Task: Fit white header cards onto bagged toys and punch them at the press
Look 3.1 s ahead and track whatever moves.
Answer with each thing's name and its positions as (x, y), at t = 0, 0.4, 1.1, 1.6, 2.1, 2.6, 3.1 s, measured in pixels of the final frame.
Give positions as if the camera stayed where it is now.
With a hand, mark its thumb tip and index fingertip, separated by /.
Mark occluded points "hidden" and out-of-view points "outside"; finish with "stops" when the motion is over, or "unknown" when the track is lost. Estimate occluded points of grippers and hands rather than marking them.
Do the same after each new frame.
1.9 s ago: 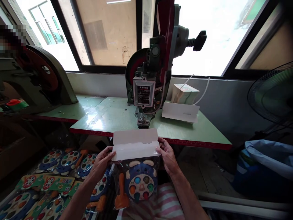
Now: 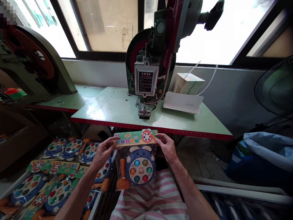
bagged blue toy with orange hammer: (140, 167) (140, 168) (154, 133) (155, 130) (151, 129) (145, 128) (143, 128)
white header card with colourful printed front: (136, 138) (136, 138) (155, 109) (156, 106) (151, 104) (143, 104) (141, 104)
left hand: (118, 143)/(120, 138) (119, 142)/(119, 140) (139, 106)/(135, 107) (141, 103)/(136, 104) (135, 103)/(130, 104) (128, 103)/(123, 104) (133, 105)/(133, 109)
right hand: (155, 138)/(155, 136) (155, 138)/(157, 136) (172, 111)/(175, 112) (172, 108)/(175, 108) (167, 106)/(170, 106) (159, 105)/(162, 105) (158, 106)/(155, 109)

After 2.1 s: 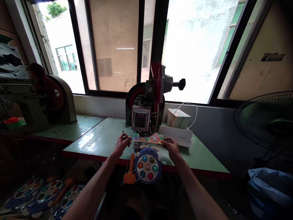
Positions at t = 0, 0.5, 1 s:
bagged blue toy with orange hammer: (147, 166) (140, 165) (138, 164)
white header card with colourful printed front: (146, 138) (139, 138) (137, 137)
left hand: (132, 137)/(127, 138) (125, 137)/(120, 138) (130, 139)/(130, 143)
right hand: (161, 140)/(164, 140) (154, 139)/(157, 139) (153, 140)/(151, 143)

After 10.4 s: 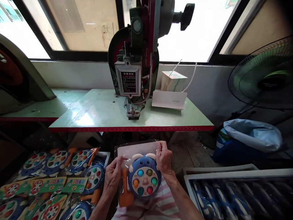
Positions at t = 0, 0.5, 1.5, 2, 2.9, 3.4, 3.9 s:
white header card with colourful printed front: (136, 152) (129, 147) (128, 140) (128, 138) (127, 140) (128, 146) (128, 144)
bagged blue toy with orange hammer: (143, 177) (136, 176) stops
left hand: (123, 158)/(128, 160) (112, 152)/(115, 151) (106, 149)/(109, 149) (108, 148)/(110, 146) (108, 150)/(109, 147) (106, 152)/(109, 152) (109, 154)/(112, 149)
right hand: (158, 143)/(156, 145) (150, 141)/(148, 145) (148, 139)/(149, 142) (149, 138)/(150, 141) (149, 140)/(149, 131) (151, 141)/(148, 142) (147, 141)/(147, 138)

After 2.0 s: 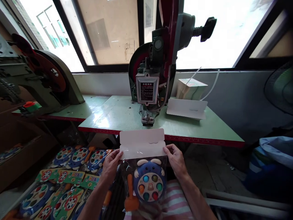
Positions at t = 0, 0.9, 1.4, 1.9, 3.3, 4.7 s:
white header card with colourful printed front: (142, 144) (141, 145) (141, 152) (142, 150) (159, 113) (145, 112)
bagged blue toy with orange hammer: (149, 183) (148, 185) (148, 185) (148, 184) (160, 137) (149, 135)
left hand: (123, 151)/(125, 149) (123, 153)/(124, 150) (121, 154)/(124, 155) (124, 157)/(126, 153) (143, 112)/(139, 112) (136, 114)/(136, 117)
right hand: (163, 146)/(164, 149) (163, 148)/(164, 140) (165, 150)/(161, 150) (161, 149)/(161, 146) (175, 114)/(181, 116) (162, 111)/(166, 112)

